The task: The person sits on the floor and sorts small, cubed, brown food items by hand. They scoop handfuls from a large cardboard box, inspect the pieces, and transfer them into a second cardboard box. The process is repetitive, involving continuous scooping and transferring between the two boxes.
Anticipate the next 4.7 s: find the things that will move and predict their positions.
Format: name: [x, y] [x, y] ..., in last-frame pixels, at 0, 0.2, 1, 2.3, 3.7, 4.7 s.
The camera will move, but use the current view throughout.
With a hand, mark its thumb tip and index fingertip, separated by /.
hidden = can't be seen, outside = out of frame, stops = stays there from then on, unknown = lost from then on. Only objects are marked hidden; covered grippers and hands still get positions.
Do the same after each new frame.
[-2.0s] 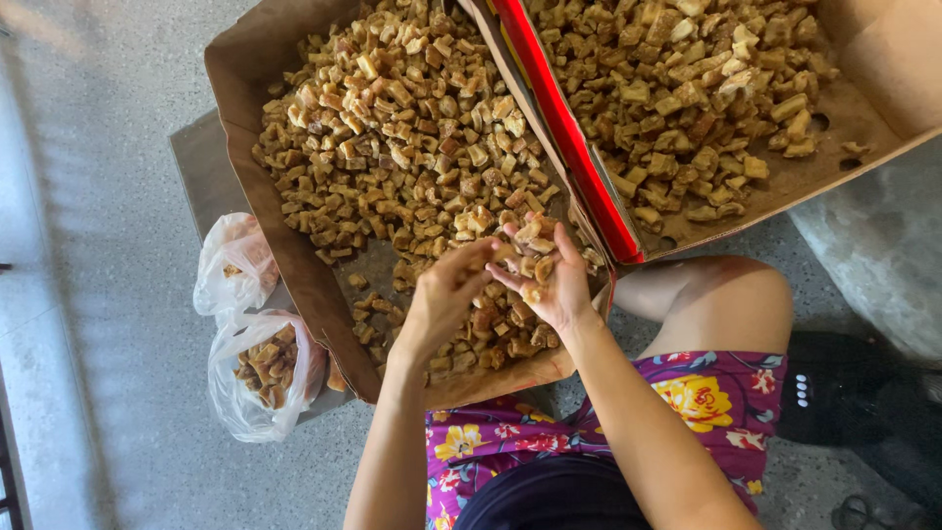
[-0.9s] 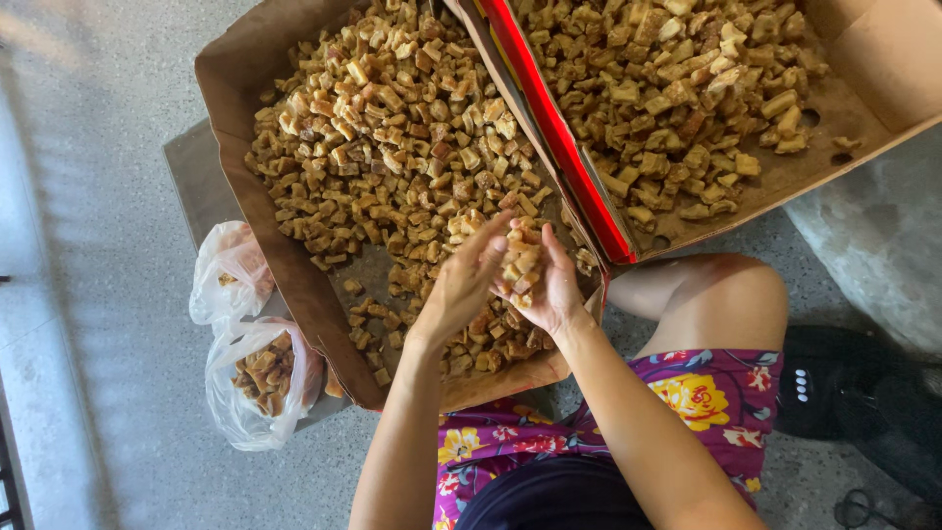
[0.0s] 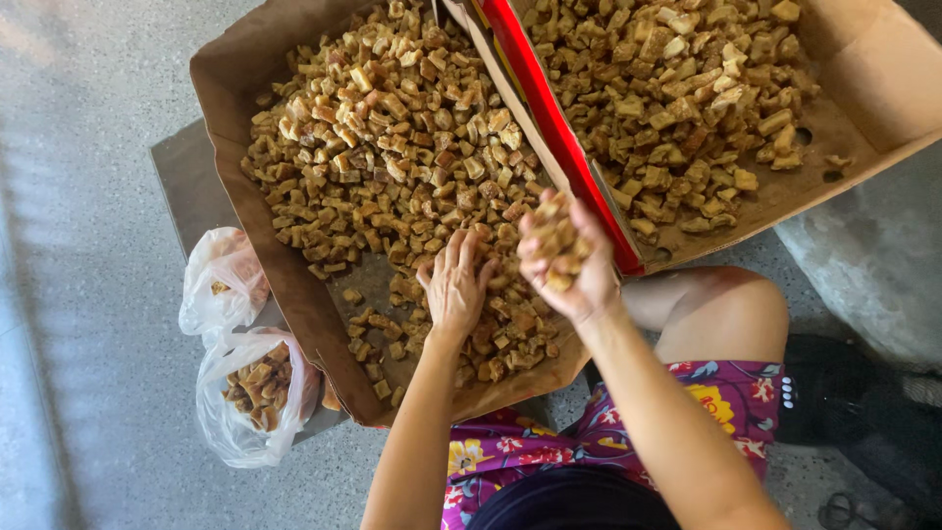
handful of brown food cubes: [558, 243] [637, 126] hidden hidden hidden hidden
handful of brown food cubes: hidden hidden hidden [513, 266] [495, 278] [517, 264]
left hand: [493, 261]/[474, 232] [494, 260]/[475, 231] [454, 295]/[433, 269] [470, 260]/[479, 248] [480, 270]/[474, 266] [473, 246]/[488, 239]
right hand: [578, 201]/[551, 202] [658, 65]/[642, 83] [535, 232]/[522, 232] [556, 231]/[506, 227] [501, 264]/[491, 255] [562, 234]/[501, 230]

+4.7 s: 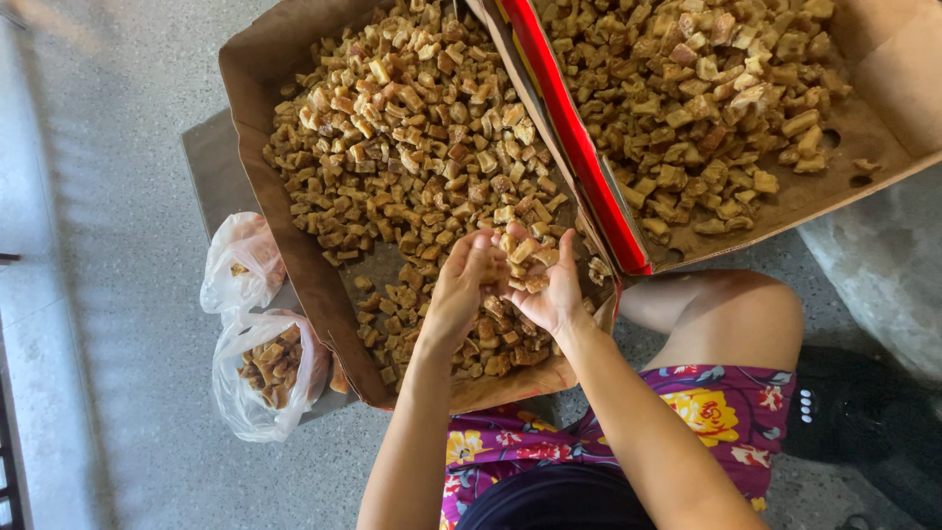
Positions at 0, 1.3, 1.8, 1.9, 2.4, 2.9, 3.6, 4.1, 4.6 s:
left hand: [481, 241]/[498, 234] [465, 291]/[461, 267] [475, 271]/[485, 237] [454, 286]/[454, 249] [427, 331]/[426, 305] [492, 268]/[504, 234] [477, 261]/[473, 222] [490, 258]/[489, 227] [435, 283]/[439, 260]
right hand: [574, 231]/[513, 226] [584, 219]/[535, 216] [562, 227]/[526, 230] [566, 227]/[530, 230] [571, 228]/[531, 222] [575, 229]/[517, 225] [571, 228]/[522, 228] stops

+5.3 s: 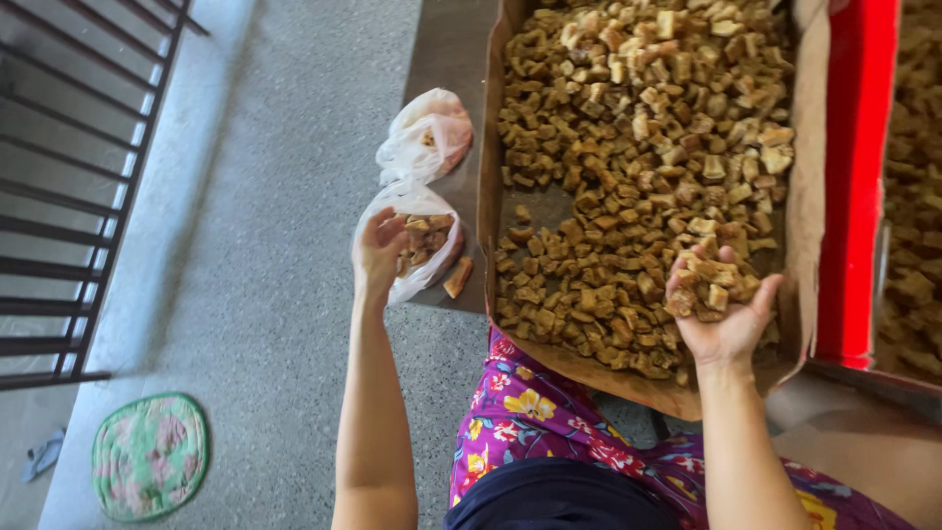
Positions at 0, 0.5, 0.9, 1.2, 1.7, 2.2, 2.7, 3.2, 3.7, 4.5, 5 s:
handful of brown food cubes: [708, 283] [712, 284] [712, 291] [716, 292] [726, 295] [724, 294] [724, 302] [915, 242] hidden hidden hidden
left hand: [403, 234]/[392, 209] [411, 234]/[410, 216] [432, 262]/[415, 240] [455, 283]/[440, 261] [630, 298]/[651, 275] [647, 272]/[657, 245] [709, 294]/[722, 260] [592, 261]/[613, 267] [639, 294]/[643, 286] [678, 293]/[677, 253] [738, 265]/[726, 250]
right hand: [784, 276]/[731, 252] [786, 274]/[734, 252] [789, 281]/[734, 258] [790, 286]/[738, 259] [799, 292]/[755, 265] [796, 298]/[749, 262] [787, 294]/[736, 269] outside outside [801, 290]/[776, 284] [786, 277]/[735, 253]

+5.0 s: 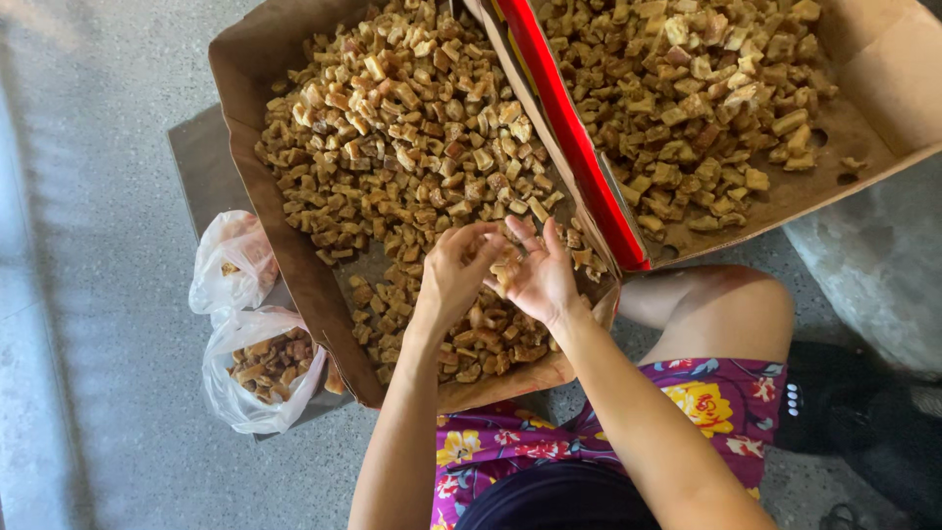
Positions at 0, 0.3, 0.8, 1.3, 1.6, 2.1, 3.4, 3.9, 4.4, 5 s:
handful of brown food cubes: [506, 268] [509, 280] [512, 267] [501, 287] [503, 291] [505, 277] [518, 266] [524, 273] [510, 273] [511, 279]
left hand: [496, 240]/[490, 228] [506, 238]/[511, 218] [485, 278]/[475, 261] [451, 261]/[467, 262] [484, 268]/[476, 267] [455, 259]/[461, 253] [445, 299]/[442, 285] [502, 273]/[515, 237] [450, 255]/[464, 242] [489, 264]/[485, 221]
right hand: [552, 220]/[509, 222] [551, 225]/[496, 233] [547, 227]/[502, 226] [505, 256]/[485, 262] [497, 265]/[492, 269] [518, 249]/[494, 248] [549, 232]/[517, 230] [547, 238]/[503, 234] [541, 235]/[500, 234] [534, 242]/[493, 242]

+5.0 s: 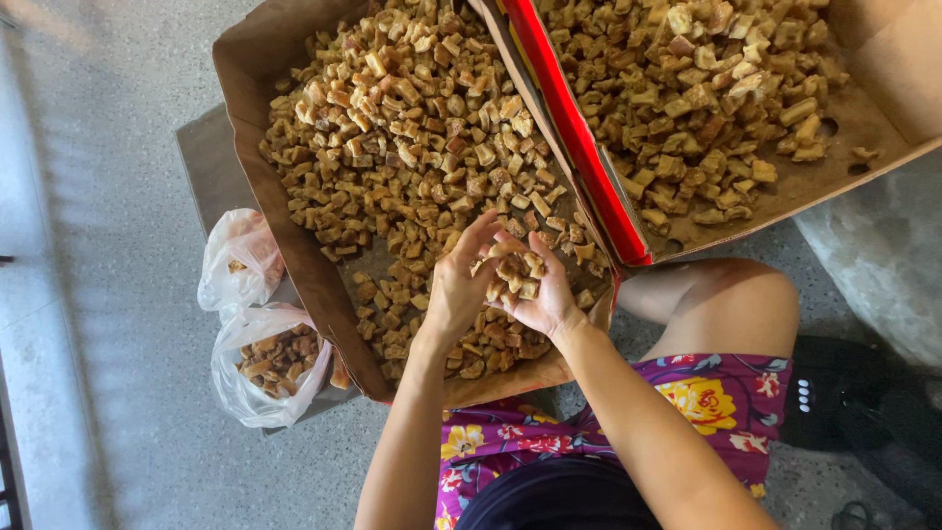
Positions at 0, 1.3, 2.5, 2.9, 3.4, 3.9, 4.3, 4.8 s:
handful of brown food cubes: hidden hidden hidden hidden [531, 264] [543, 251] [547, 253] [515, 281]
left hand: [491, 258]/[485, 214] [514, 312]/[496, 271] [496, 288]/[483, 269] [520, 255]/[521, 233] [513, 244]/[517, 213] [473, 269]/[476, 250] [487, 273]/[493, 268] [485, 268]/[481, 261]
right hand: [536, 235]/[495, 235] outside [549, 227]/[535, 226] [560, 222]/[510, 225] [554, 224]/[509, 228] [562, 221]/[547, 213] [573, 220]/[549, 218] [512, 253]/[503, 253]

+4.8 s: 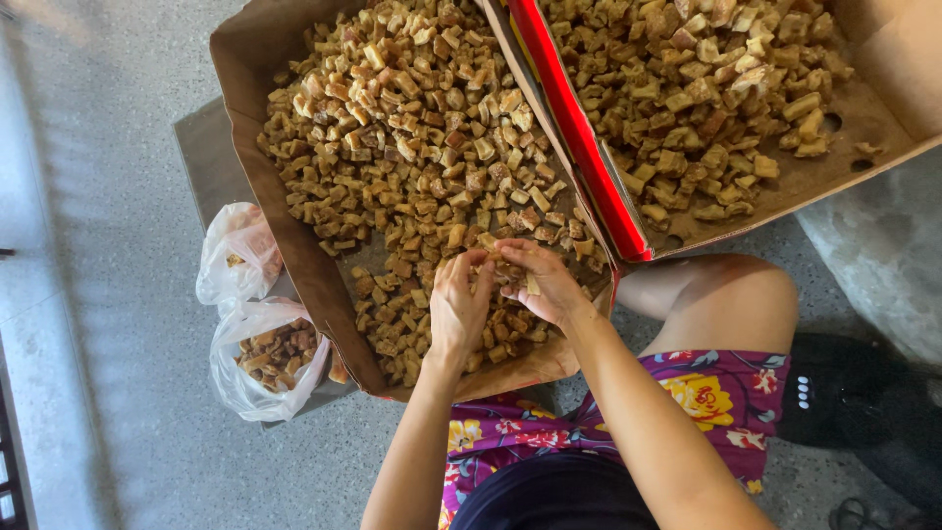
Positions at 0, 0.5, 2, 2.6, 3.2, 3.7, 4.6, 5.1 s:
handful of brown food cubes: [512, 274] [518, 257] [519, 255] [522, 255] [516, 282] [520, 258] [638, 137] hidden
left hand: [482, 260]/[478, 254] [479, 257]/[477, 246] [492, 265]/[498, 220] [491, 267]/[494, 248] [484, 255]/[494, 250] [481, 256]/[488, 244] [427, 308]/[383, 271] [430, 308]/[380, 272]
right hand: [510, 246]/[501, 246] [550, 218]/[505, 225] [547, 219]/[505, 221] [539, 228]/[511, 225] [513, 249]/[493, 247] [539, 229]/[510, 225] [662, 87]/[638, 106] outside

